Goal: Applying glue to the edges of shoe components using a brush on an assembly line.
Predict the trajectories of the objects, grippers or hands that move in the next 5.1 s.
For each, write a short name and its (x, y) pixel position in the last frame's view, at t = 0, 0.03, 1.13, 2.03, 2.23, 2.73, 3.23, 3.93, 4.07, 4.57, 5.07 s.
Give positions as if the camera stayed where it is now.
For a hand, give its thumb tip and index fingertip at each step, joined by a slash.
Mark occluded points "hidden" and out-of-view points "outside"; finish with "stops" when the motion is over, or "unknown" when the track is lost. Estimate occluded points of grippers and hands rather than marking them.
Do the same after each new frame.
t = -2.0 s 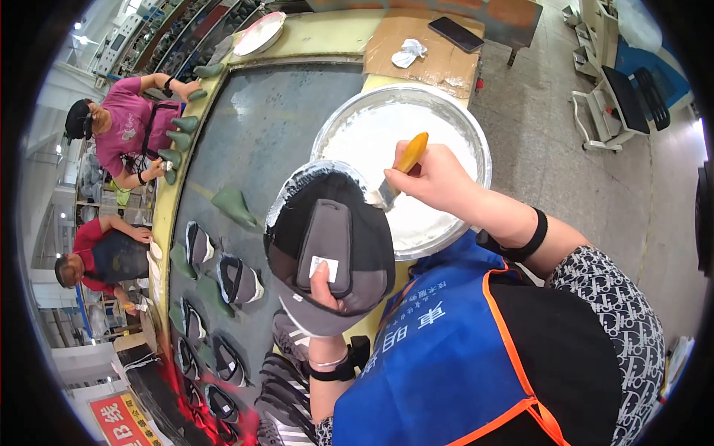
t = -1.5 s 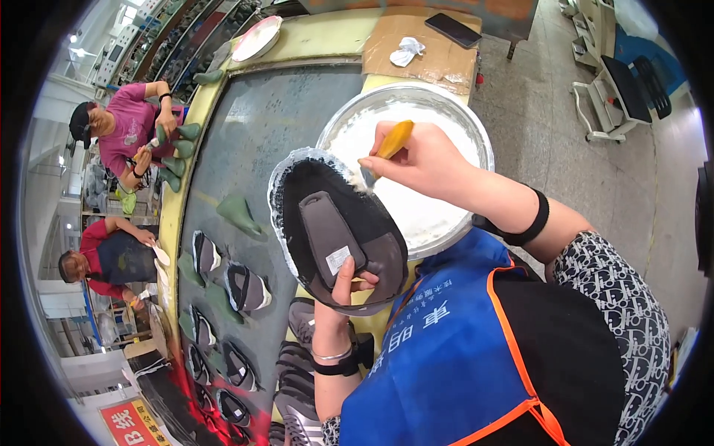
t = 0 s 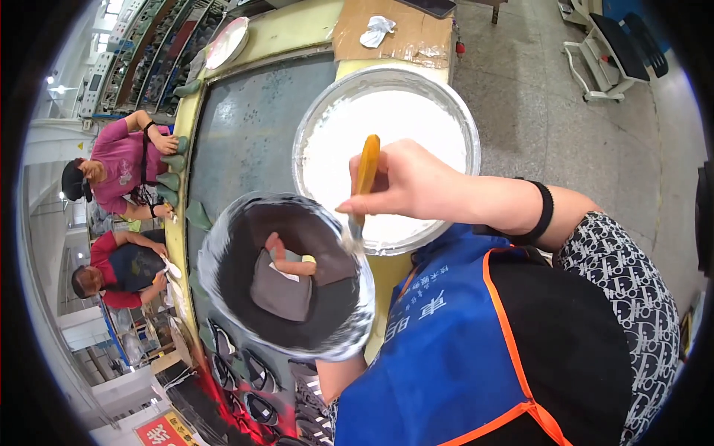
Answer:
yellow-handled glue brush: (361, 192) (359, 188) (334, 141) (395, 124) (402, 142) (411, 152) (360, 190) (380, 153) (391, 158) (380, 179) (351, 176)
gray and black shoe upper: (287, 275) (280, 275) (338, 254) (194, 225) stops
gray and black shoe upper: (299, 336) (299, 336) (299, 336) (299, 336) (305, 347) (290, 323) (358, 273) (327, 272) (322, 268) (311, 249) (306, 245)
left hand: (288, 251)/(278, 234) (288, 251)/(279, 233) (341, 293)/(339, 275) (232, 298)/(226, 283) (323, 343)/(283, 317) (294, 326)/(290, 311) (355, 278)/(365, 268) (330, 280)/(331, 262) (328, 278)/(311, 259) (331, 267)/(319, 251) (334, 259)/(340, 255)
right hand: (342, 209)/(361, 201) (340, 201)/(358, 192) (327, 153)/(330, 141) (394, 115)/(388, 113) (396, 137)/(394, 134) (411, 159)/(411, 150) (360, 207)/(360, 194) (372, 160)/(380, 153) (378, 163)/(389, 158) (366, 187)/(378, 189) (342, 192)/(352, 181)

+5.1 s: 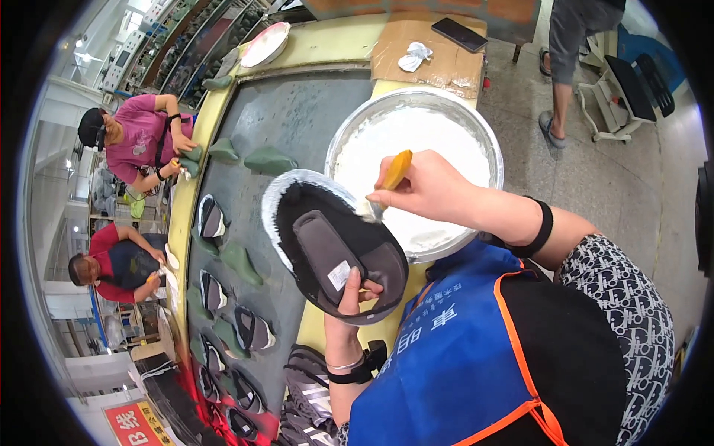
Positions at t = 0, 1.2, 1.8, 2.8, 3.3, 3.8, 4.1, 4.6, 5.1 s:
yellow-handled glue brush: (387, 185) (386, 227) (387, 223) (429, 150) (433, 148) (417, 158) (424, 165) (425, 181) (416, 169)
gray and black shoe upper: (335, 245) (337, 291) (298, 263) (270, 271) (245, 272) stops
gray and black shoe upper: hidden hidden hidden (314, 394) (314, 394) (323, 372) (338, 323) (276, 338) (346, 265)
left hand: (354, 267)/(359, 264) (309, 276)/(297, 256) (325, 260)/(306, 257) (278, 285)/(281, 274) (277, 332)/(274, 324) (335, 398)/(304, 381) (340, 359)/(319, 338) (288, 361)/(261, 365) (334, 288)/(349, 302)
right hand: (377, 199)/(387, 190) (378, 249)/(396, 233) (375, 236)/(386, 227) (419, 151)/(419, 147) (428, 145)/(425, 143) (412, 152)/(410, 152) (417, 163)/(416, 160) (419, 186)/(429, 176) (410, 184)/(413, 173)

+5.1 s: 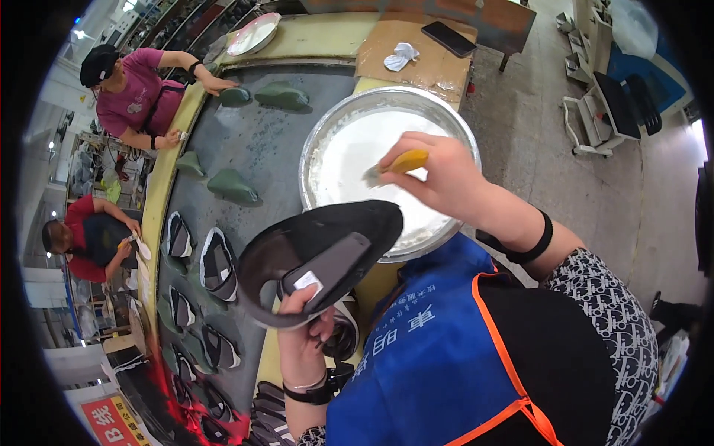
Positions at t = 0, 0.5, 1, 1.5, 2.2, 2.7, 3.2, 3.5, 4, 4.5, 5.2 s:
yellow-handled glue brush: (395, 166) (393, 175) (384, 179) (393, 148) (360, 162) (349, 188) (338, 203) (333, 192) (356, 206) (392, 131) (401, 142)
gray and black shoe upper: (318, 262) (322, 263) (321, 254) (288, 238) (309, 239) (262, 222) (296, 284) (292, 292) (279, 286) (199, 259) (183, 189)
left hand: (305, 284)/(320, 300) (306, 278)/(304, 257) (299, 277)/(268, 256) (336, 269)/(329, 253) (325, 271)/(332, 277) (286, 247)/(292, 251) (287, 258)/(248, 237) (260, 254)/(214, 234) (226, 250)/(198, 231) (221, 283)/(219, 273) (213, 271)/(215, 251)
right hand: (387, 181)/(392, 170) (385, 189)/(393, 176) (370, 184)/(383, 186) (374, 152)/(386, 155) (346, 170)/(365, 164) (334, 199)/(355, 187) (327, 225)/(349, 202) (320, 213)/(345, 198) (338, 218)/(360, 215) (390, 119)/(388, 121) (398, 133)/(393, 134)

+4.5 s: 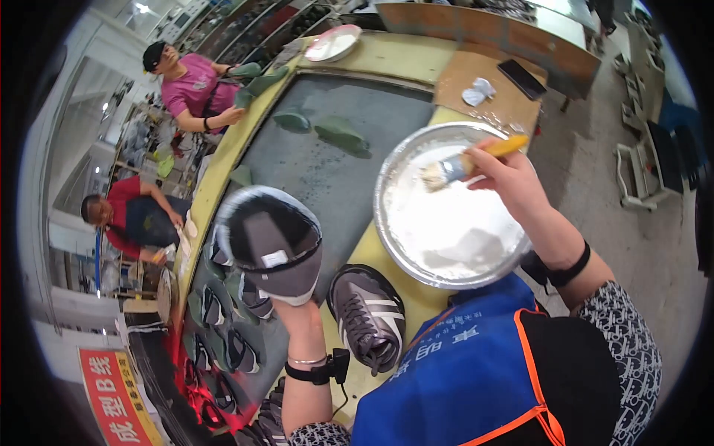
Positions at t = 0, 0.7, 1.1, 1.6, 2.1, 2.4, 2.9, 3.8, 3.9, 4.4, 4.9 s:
yellow-handled glue brush: (473, 162) (477, 173) (467, 195) (482, 183) (460, 189) (439, 209) (448, 192) (442, 220) (434, 211) (410, 213) (428, 219)
gray and black shoe upper: (269, 243) (261, 178) stops
gray and black shoe upper: (367, 318) (367, 318) (367, 311) (307, 310) (380, 280) (400, 280) (388, 278) (354, 239) (355, 234) (355, 268) (341, 274)
left hand: (283, 270)/(281, 261) (275, 257)/(278, 240) (369, 349)/(360, 315) (304, 350)/(286, 317) (357, 290)/(380, 297) (374, 292)/(379, 277) (379, 302)/(373, 290) (364, 267)/(369, 264) (363, 265)/(366, 259) (351, 264)/(333, 237) (298, 241)/(289, 219)
right hand: (473, 151)/(471, 152) (477, 164)/(471, 164) (463, 203)/(464, 195) (468, 192)/(472, 182) (451, 200)/(453, 189) (437, 218)/(439, 209) (440, 197)/(449, 195) (430, 227)/(439, 222) (422, 223)/(437, 215) (395, 229)/(416, 212) (411, 234)/(430, 235)

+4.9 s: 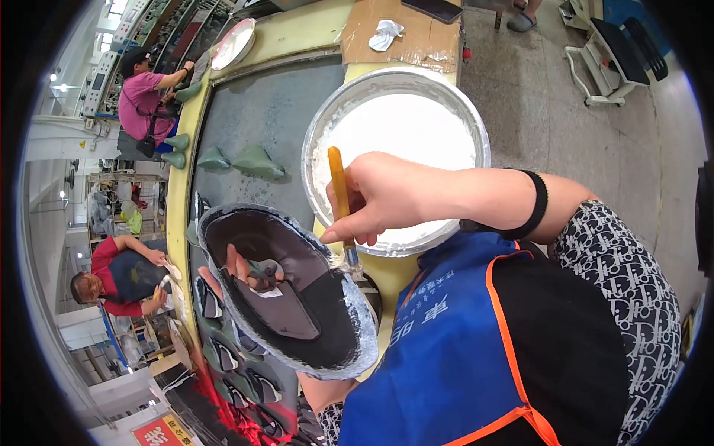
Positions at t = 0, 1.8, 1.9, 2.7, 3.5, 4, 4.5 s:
yellow-handled glue brush: (343, 212) (394, 183) (396, 182) (367, 174) (365, 161) (366, 200) (326, 218)
gray and black shoe upper: (288, 290) (229, 279) stops
gray and black shoe upper: (368, 294) (321, 317) (306, 323) (337, 268) (299, 270) (289, 261) (310, 282)
left hand: (241, 270)/(229, 249) (321, 344)/(297, 316) (315, 350)/(286, 323) (327, 276)/(336, 255) (334, 276)/(331, 266) (327, 275)/(331, 273) (294, 266)/(292, 257)
right hand: (327, 237)/(352, 228) (394, 189)/(398, 178) (397, 190)/(401, 179) (366, 184)/(367, 173) (347, 174)/(363, 172) (359, 217)/(372, 205) (319, 246)/(332, 216)

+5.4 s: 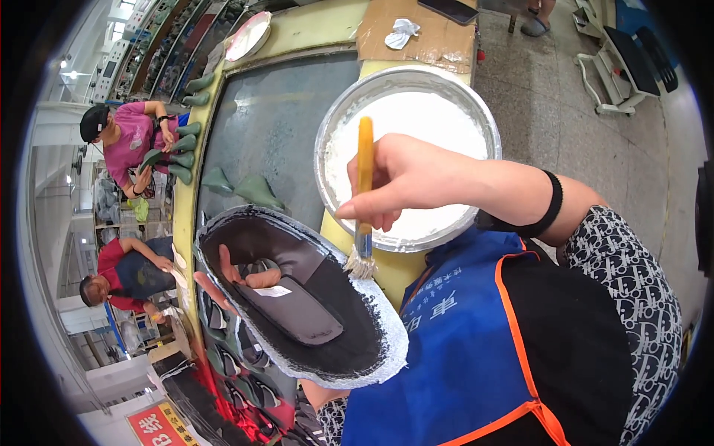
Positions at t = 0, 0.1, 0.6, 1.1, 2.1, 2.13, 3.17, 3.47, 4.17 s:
yellow-handled glue brush: (364, 197) (366, 208) (380, 133) (401, 116) (422, 143) (420, 146) (381, 154) (382, 159) (375, 152)
gray and black shoe upper: (301, 295) (299, 292) (231, 272) (207, 176) stops
gray and black shoe upper: (364, 329) (364, 329) (364, 329) (364, 329) (283, 302) (281, 301) (312, 270) (281, 258) (282, 238)
left hand: (233, 278)/(200, 282) (231, 273)/(197, 266) (260, 283)/(263, 269) (217, 235)/(229, 227) (300, 313)/(291, 295) (299, 309)/(294, 290) (324, 283)/(305, 270) (325, 258)/(315, 248) (334, 248)/(346, 254)
right hand: (342, 218)/(370, 216) (344, 218)/(372, 218) (376, 126)/(378, 128) (401, 101)/(395, 104) (426, 155)/(426, 144) (422, 156)/(421, 145) (372, 165)/(383, 159) (365, 169)/(376, 168) (357, 173)/(373, 168)

